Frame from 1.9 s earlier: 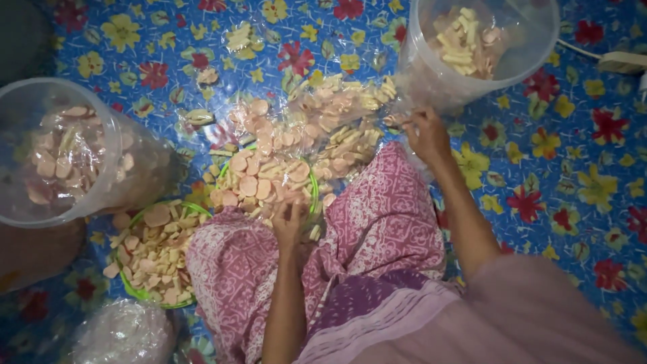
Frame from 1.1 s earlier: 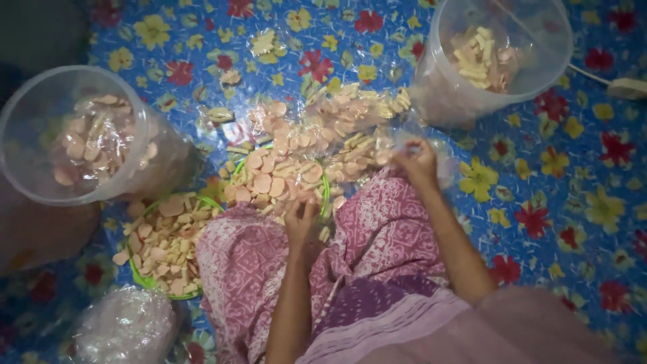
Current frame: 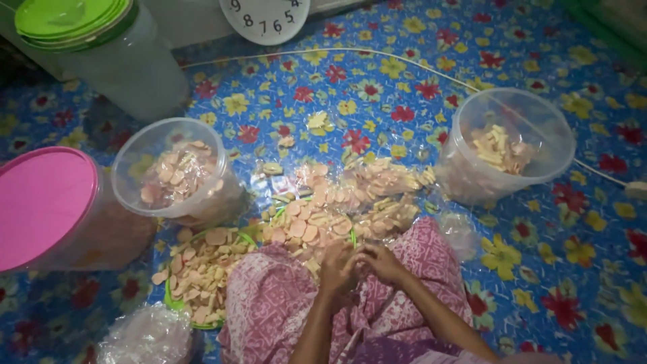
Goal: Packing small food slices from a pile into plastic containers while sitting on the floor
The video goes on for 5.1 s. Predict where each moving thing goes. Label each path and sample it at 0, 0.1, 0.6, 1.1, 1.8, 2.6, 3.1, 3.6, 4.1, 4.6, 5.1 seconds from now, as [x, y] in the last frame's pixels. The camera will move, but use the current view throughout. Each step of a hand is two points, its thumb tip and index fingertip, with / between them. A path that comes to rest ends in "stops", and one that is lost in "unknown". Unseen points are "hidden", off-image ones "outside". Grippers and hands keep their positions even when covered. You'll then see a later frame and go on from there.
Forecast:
small clear bag of food slices: [352, 275] [352, 277] [351, 266] [349, 264] [347, 264] [487, 160] [490, 146] stops
left hand: [358, 257]/[351, 245] [359, 257]/[358, 251] [351, 249]/[348, 250] [343, 245]/[344, 249] [330, 242]/[336, 251] [327, 244]/[330, 243] stops
right hand: [352, 260]/[351, 258] [355, 258]/[352, 257] [353, 254]/[350, 252] [355, 251]/[353, 250] [356, 249]/[356, 251] [502, 159]/[508, 158] [456, 201]/[463, 186] [388, 224]/[390, 212] [384, 212]/[393, 202] [383, 211]/[387, 209] [401, 202]/[404, 202]

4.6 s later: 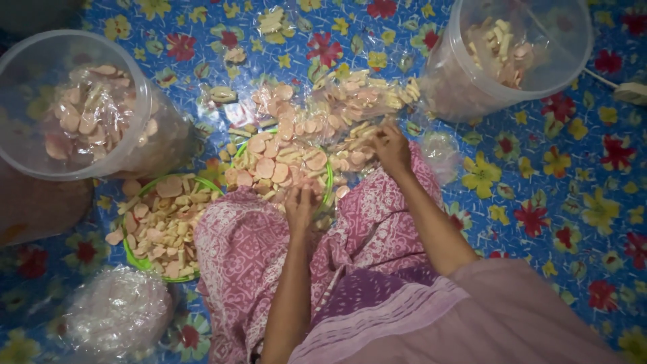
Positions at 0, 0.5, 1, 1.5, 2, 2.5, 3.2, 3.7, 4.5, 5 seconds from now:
small clear bag of food slices: [363, 145] [372, 147] [347, 174] [339, 203] [339, 207] [339, 206] [363, 157] [499, 36] [497, 38] [501, 47]
left hand: [307, 184]/[310, 181] [309, 185]/[312, 182] [324, 190]/[324, 183] [334, 194]/[333, 190] [335, 193]/[334, 190] [334, 194]/[332, 194] [310, 178]/[319, 179] [320, 184]/[325, 188] [322, 188]/[325, 188] [311, 195]/[314, 188]
right hand: [369, 141]/[373, 137] [390, 129]/[394, 128] [354, 165]/[358, 164] [343, 189]/[341, 186] [337, 198]/[337, 193] [344, 197]/[347, 194] [371, 158]/[372, 154] [527, 47]/[510, 33] [490, 52]/[485, 44] [380, 174]/[378, 168]

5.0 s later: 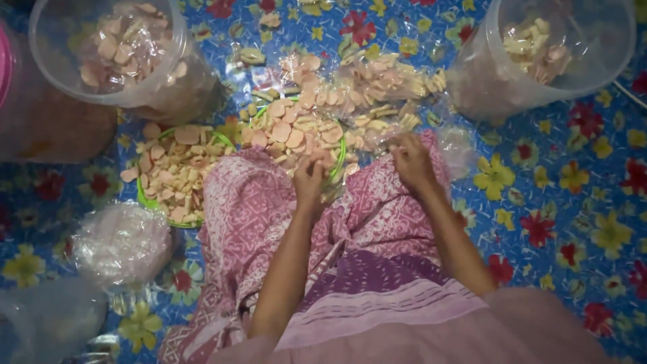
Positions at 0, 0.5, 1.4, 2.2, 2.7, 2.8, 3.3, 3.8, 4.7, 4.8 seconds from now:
small clear bag of food slices: [379, 140] [379, 140] [379, 140] [357, 151] [345, 162] [344, 163] [344, 186] [355, 216] stops
left hand: [320, 163]/[324, 157] [340, 191]/[343, 188] [328, 205]/[325, 197] [324, 185]/[328, 185] [322, 181]/[324, 172] [323, 178]/[323, 164] [344, 186]/[339, 171] [354, 204]/[352, 202] [359, 191]/[354, 193] [360, 188]/[356, 191]
right hand: [390, 151]/[389, 145] [384, 161]/[380, 152] [380, 162]/[379, 157] [342, 166]/[337, 157] [349, 168]/[347, 163] [353, 156]/[350, 151] [353, 180]/[353, 175] [354, 205]/[354, 202] [371, 198]/[378, 198] [372, 196]/[378, 198]

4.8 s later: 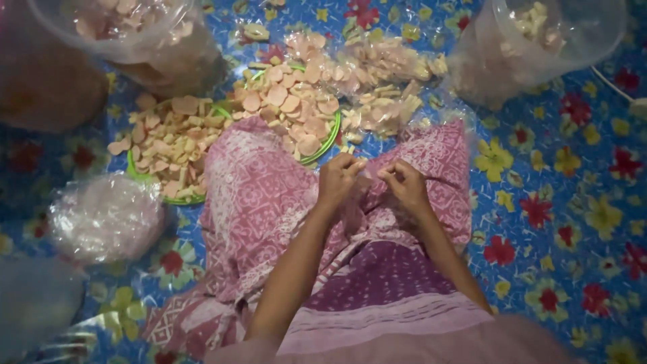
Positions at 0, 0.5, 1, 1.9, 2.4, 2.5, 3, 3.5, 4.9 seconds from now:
small clear bag of food slices: [360, 194] [454, 91] [487, 58] [532, 28] [532, 28] [532, 28] [532, 28] [532, 28] hidden
small clear bag of food slices: hidden hidden [384, 110] [368, 115] [347, 151] [351, 153] [351, 162] [353, 161] [533, 23]
left hand: [365, 163]/[361, 166] [339, 150]/[342, 142] [341, 138]/[347, 132] [335, 129]/[329, 118] [351, 141]/[350, 136] [353, 144]/[351, 139] [354, 148]/[349, 149] [352, 146]/[351, 154] [333, 138]/[338, 134]
right hand: [378, 172]/[383, 175] [468, 91]/[472, 84] [495, 66]/[497, 58] [380, 112]/[381, 105] [356, 143]/[356, 140] [357, 145]/[358, 142] [366, 156]/[369, 154] [369, 154]/[373, 153] [385, 129]/[397, 117]

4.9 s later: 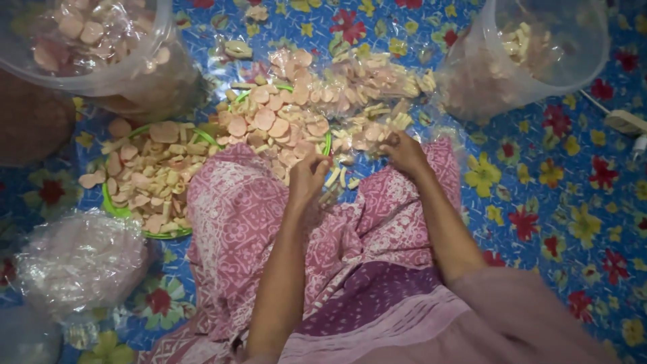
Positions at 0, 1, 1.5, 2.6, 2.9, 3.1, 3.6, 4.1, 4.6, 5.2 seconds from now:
small clear bag of food slices: [374, 136] [373, 142] [352, 175] [347, 178] [345, 178] [346, 179] [343, 175] [375, 159] [524, 44] [524, 44]
left hand: [326, 163]/[331, 157] [332, 163]/[328, 153] [352, 169]/[349, 160] [346, 166]/[344, 161] [347, 164]/[345, 161] [348, 165]/[345, 162] [343, 164]/[338, 165] [329, 155]/[334, 158] [328, 165]/[335, 164] [324, 159]/[329, 155]
right hand: [377, 147]/[388, 133] [382, 153]/[391, 142] [364, 173]/[367, 153] [354, 167]/[354, 161] [352, 166]/[352, 163] [350, 168]/[352, 163] [351, 171]/[355, 168] [385, 165]/[388, 161] [610, 37]/[621, 34] [372, 156]/[373, 147]

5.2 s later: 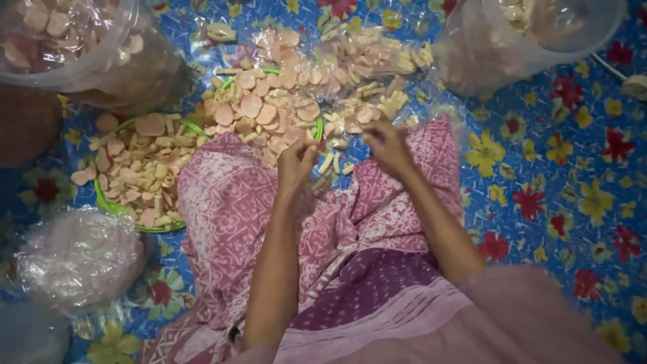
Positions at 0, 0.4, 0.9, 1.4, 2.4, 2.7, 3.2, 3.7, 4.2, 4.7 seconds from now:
small clear bag of food slices: [359, 119] [349, 128] [346, 130] [341, 159] [335, 164] [321, 158] [315, 155] [376, 95] [534, 1] [532, 2]
left hand: [315, 148]/[319, 143] [317, 146]/[322, 141] [323, 147]/[321, 139] [337, 158]/[333, 146] [336, 153]/[334, 145] [318, 140]/[316, 138] [304, 133]/[306, 137] [294, 125]/[301, 123] [305, 132]/[310, 130] [306, 134]/[307, 127]
right hand: [364, 142]/[364, 133] [340, 143]/[344, 136] [359, 133]/[360, 129] [360, 142]/[349, 143] [336, 155]/[341, 139] [319, 141]/[321, 134] [320, 140]/[324, 137] [394, 87]/[395, 81] [561, 15]/outside [362, 119]/[358, 104]

